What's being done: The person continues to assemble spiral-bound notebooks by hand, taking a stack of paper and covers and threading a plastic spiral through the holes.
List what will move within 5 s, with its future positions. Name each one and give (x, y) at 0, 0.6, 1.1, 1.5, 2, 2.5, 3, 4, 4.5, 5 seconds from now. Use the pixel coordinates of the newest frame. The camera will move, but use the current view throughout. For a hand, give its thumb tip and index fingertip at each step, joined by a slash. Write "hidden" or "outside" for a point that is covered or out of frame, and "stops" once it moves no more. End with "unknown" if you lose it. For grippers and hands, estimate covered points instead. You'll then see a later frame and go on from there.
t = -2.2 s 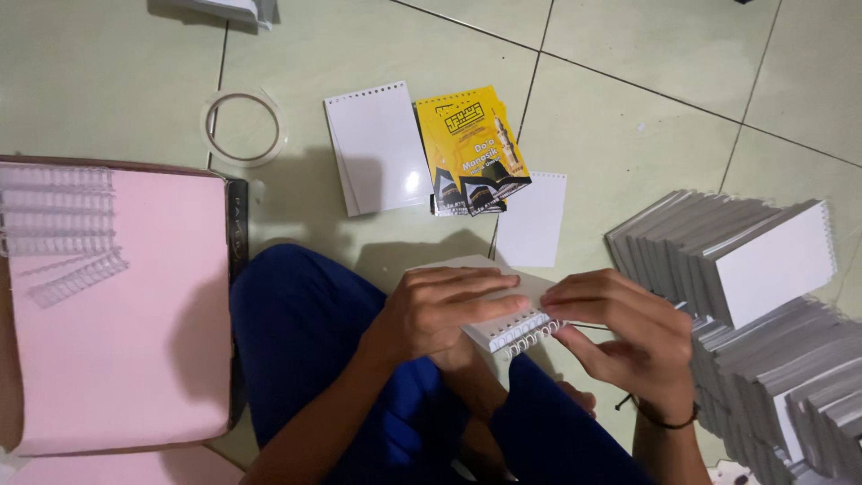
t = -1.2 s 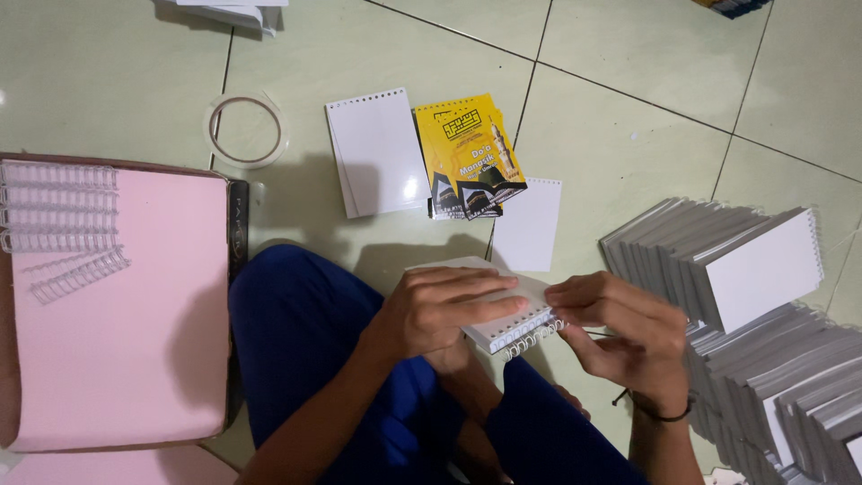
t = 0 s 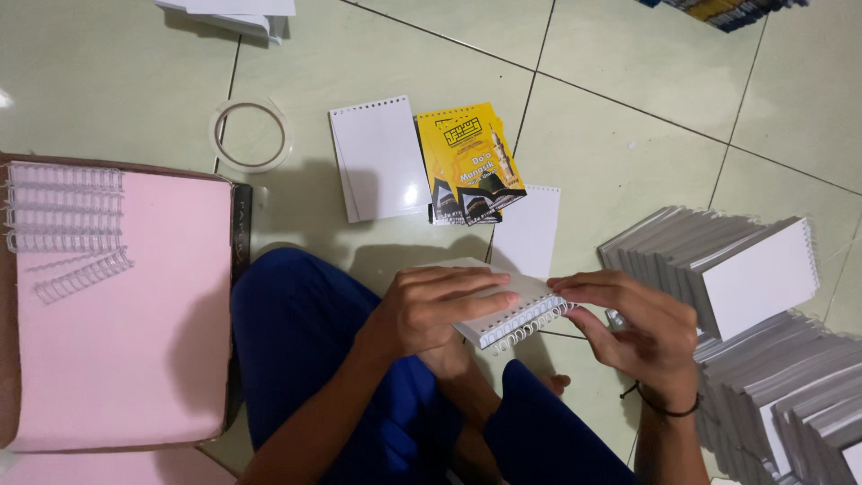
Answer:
white spiral notebook: (504, 304) (500, 305) (499, 312) (506, 313) (504, 314) (509, 315) (492, 286) (507, 317) (521, 319) (519, 308)
white binding spiral: (531, 327) (530, 329) (529, 346) (534, 344) (528, 344) (525, 328) (507, 294) hidden hidden hidden
left hand: (465, 303)/(513, 307) (464, 304)/(509, 312) (474, 309)/(519, 320) (479, 312)/(519, 324) (459, 329)/(516, 321) (471, 299)/(517, 309) (489, 302)/(505, 279) (504, 320)/(507, 289) (512, 335)/(512, 293) (511, 314)/(514, 273)
right hand: (560, 320)/(561, 305) (563, 316)/(569, 304) (543, 343)/(550, 327) (562, 340)/(567, 321) (558, 348)/(567, 335) (534, 360)/(547, 321) (514, 302)/(517, 306) (516, 287)/(531, 278) (524, 269)/(532, 283) (517, 269)/(535, 269)

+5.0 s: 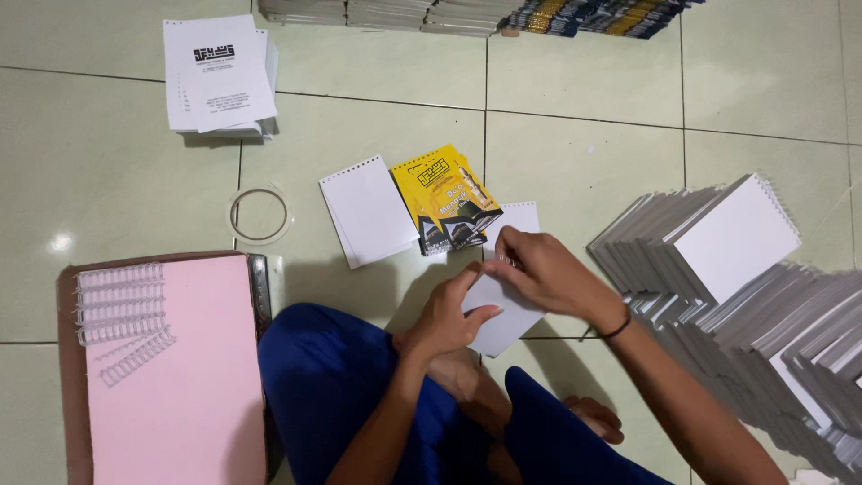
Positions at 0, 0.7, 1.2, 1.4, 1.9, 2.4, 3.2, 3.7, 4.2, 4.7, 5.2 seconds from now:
white spiral notebook: (501, 309) (495, 299) (563, 280) (724, 251) (769, 224) hidden hidden hidden hidden hidden hidden
white binding spiral: hidden (510, 259) (570, 230) (761, 201) hidden hidden hidden hidden hidden hidden hidden
stack of printed pages: (220, 75) (220, 75) (220, 75) (220, 75) (220, 75) (220, 75) (230, 92) (329, 108) (431, 104) (413, 95) (413, 95)
left hand: (498, 316)/(493, 280) (494, 308)/(483, 278) (553, 291)/(534, 247) (658, 282)/(662, 234) (689, 288)/(709, 223) (536, 209)/(555, 173) (239, 90)/(221, 97) (335, 103)/(302, 98) (395, 130)/(379, 109) (374, 162)/(343, 112) (366, 158)/(337, 117)
right hand: (488, 273)/(506, 270) (535, 293)/(539, 277) (571, 288)/(588, 252) (734, 266)/(787, 251) (743, 249)/(774, 226) (646, 171)/(651, 227) (334, 105)/(330, 110) (340, 107)/(357, 114) (440, 102)/(469, 75) (403, 150)/(385, 101) (418, 143)/(396, 107)

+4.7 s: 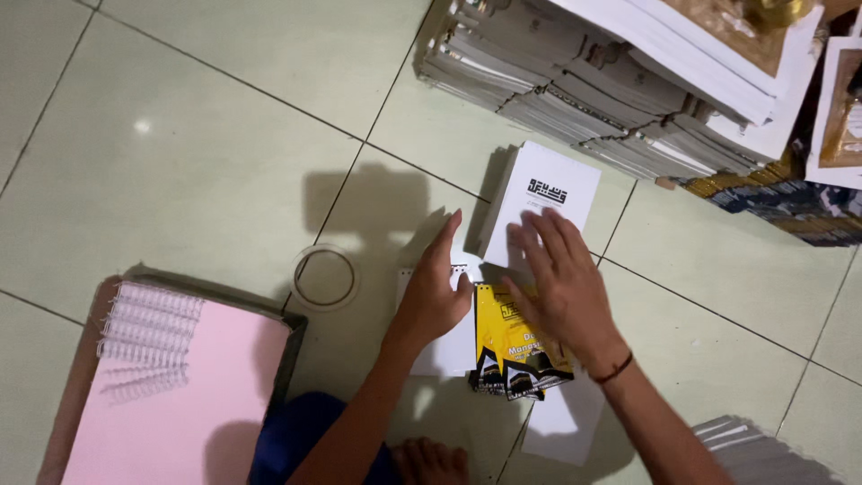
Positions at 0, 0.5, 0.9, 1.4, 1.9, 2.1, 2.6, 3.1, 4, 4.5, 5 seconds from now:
block of punched pages: hidden hidden hidden (560, 212) (565, 243) (541, 315) (556, 365) (555, 384) (540, 374) (440, 312) (456, 321)
yellow printed cover: (515, 334) (515, 334) (515, 334) (515, 334) (515, 334) (515, 334) (515, 334) (515, 334) (515, 334) (525, 339) (568, 361)
left hand: (469, 289)/(460, 223) (461, 277)/(450, 221) (456, 270)/(444, 216) (459, 272)/(454, 223) (499, 268)/(513, 256) (540, 320)/(514, 273) (552, 396)/(537, 369) (550, 405)/(553, 386) (541, 396)/(528, 359) (446, 335)/(420, 299) (463, 345)/(438, 316)
right hand: (504, 285)/(512, 236) (523, 281)/(517, 235) (504, 299)/(483, 256) (550, 291)/(547, 241) (596, 307)/(570, 279) (541, 396)/(520, 371) (550, 393)/(580, 360) (542, 388)/(562, 376) (557, 404)/(553, 367) (556, 381)/(583, 368) (594, 392)/(589, 413)

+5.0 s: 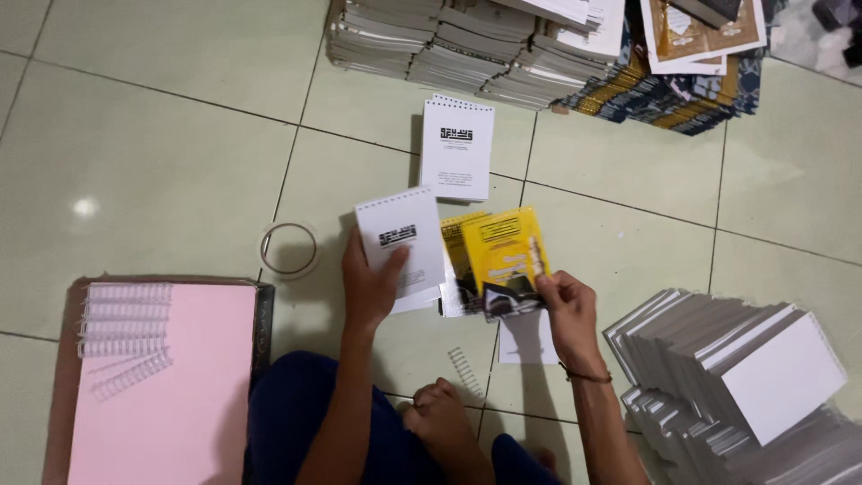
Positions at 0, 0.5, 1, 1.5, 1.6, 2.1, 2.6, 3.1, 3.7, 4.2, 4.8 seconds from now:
block of punched pages: (401, 242) (382, 244) (285, 228) (309, 228) (310, 227) (385, 231) (502, 253) (516, 284) (517, 289) (507, 286) (468, 261)
yellow printed cover: (506, 261) (440, 240) (292, 226) (315, 224) (314, 223) (389, 227) (496, 259) hidden hidden hidden hidden
white cover sheet: (418, 298) (418, 298) (418, 298) (393, 281) (387, 287) (488, 296) (538, 287) (622, 281) (594, 291) (563, 290) (527, 255)
left hand: (411, 259)/(387, 244) (398, 245)/(387, 232) (288, 240)/(237, 240) (303, 235)/(273, 242) (303, 234)/(275, 244) (391, 239)/(369, 235) (499, 291)/(475, 269) (514, 296)/(497, 282) (508, 289)/(511, 289) (506, 289)/(490, 267) (480, 258)/(437, 231)
right hand: (532, 278)/(532, 296) (474, 267)/(485, 293) (415, 288)/(436, 268) (421, 279)/(431, 281) (423, 276)/(431, 277) (536, 272)/(534, 297) (491, 305)/(522, 271) (505, 301)/(527, 289) (497, 304)/(518, 292) (505, 312)/(521, 286) (501, 337)/(507, 336)

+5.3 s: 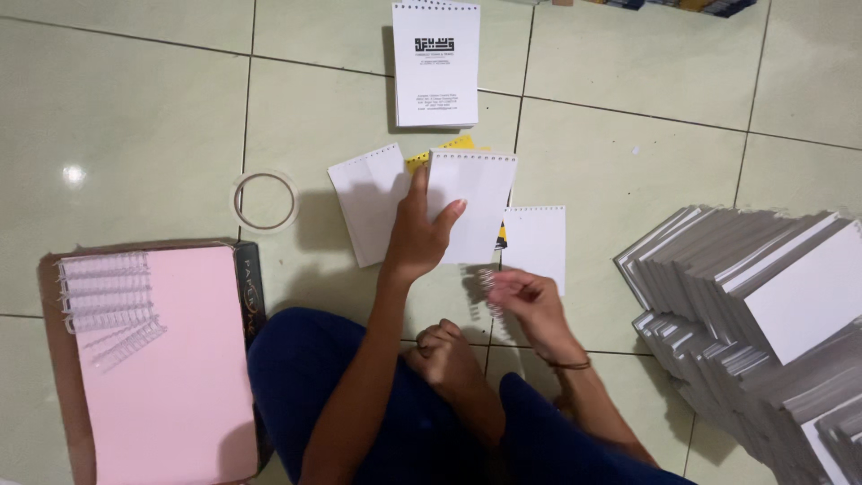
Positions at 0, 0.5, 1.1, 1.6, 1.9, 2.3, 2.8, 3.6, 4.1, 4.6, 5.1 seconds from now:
block of punched pages: (467, 207) (488, 230) (500, 249) (502, 253) (502, 254) (498, 250) (496, 248) (526, 277) (521, 277) stops
white cover sheet: (467, 207) (488, 230) (500, 249) (502, 253) (502, 254) (498, 250) (496, 248) (526, 277) (521, 277) stops
white binding spiral: (490, 292) (585, 242) (531, 202) (533, 203) (525, 202) (528, 204) (524, 200) (550, 232) (555, 242) (545, 237) (556, 251)
left hand: (473, 202)/(432, 169) (487, 225)/(457, 185) (505, 241)/(481, 198) (495, 248)/(482, 205) (494, 247)/(479, 203) (495, 246)/(476, 202) (488, 243)/(472, 201) (522, 284)/(521, 258) (515, 291)/(524, 259) (509, 295)/(524, 245) (511, 290)/(521, 247)
right hand: (486, 305)/(491, 285) (597, 269)/(607, 264) (521, 211)/(536, 192) (524, 232)/(523, 227) (544, 225)/(546, 227) (547, 232)/(545, 228) (553, 231)/(548, 238) (542, 248)/(540, 250) (532, 250)/(531, 247) (534, 252)/(533, 249) (531, 258)/(531, 245)

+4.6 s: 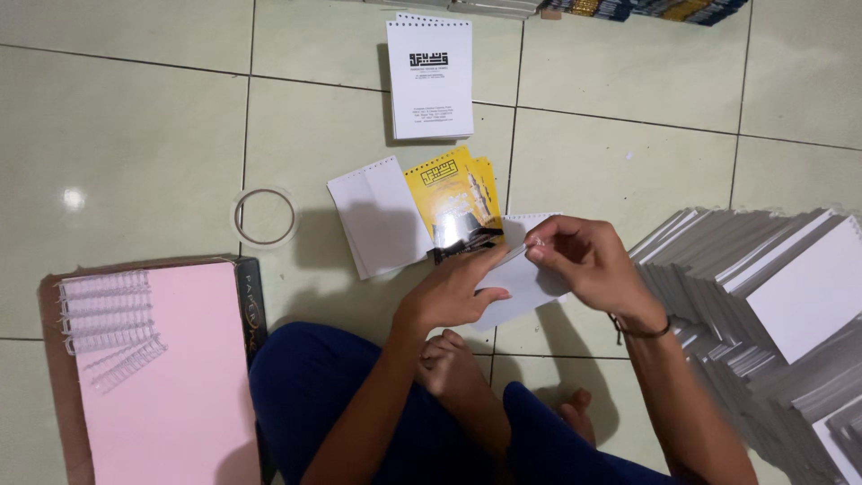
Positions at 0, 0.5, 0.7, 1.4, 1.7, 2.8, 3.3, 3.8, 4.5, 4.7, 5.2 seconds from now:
block of punched pages: (515, 286) (517, 284) (517, 288) (517, 326) (517, 343) (527, 333) (528, 337) (521, 333) stops
white binding spiral: (541, 244) (553, 257) (557, 266) (550, 322) (531, 351) (537, 374) (545, 371) (543, 363) (547, 359) stops
left hand: (508, 302)/(521, 252) (510, 297)/(518, 255) (511, 301)/(515, 275) (484, 320)/(528, 313) (491, 318)/(534, 323) (503, 327)/(531, 337) (479, 323)/(527, 340) (481, 319)/(519, 337) (486, 324)/(518, 335) (487, 329)/(517, 333) (489, 331)/(516, 333)
right hand: (531, 258)/(530, 256) (528, 264)/(528, 251) (532, 285)/(539, 260) (527, 342)/(537, 326) (519, 369)/(533, 352) (547, 373)/(557, 373) (560, 361)/(564, 356) (567, 355)/(569, 341) (572, 345)/(582, 337) (565, 343)/(578, 334) (583, 339)/(594, 333)

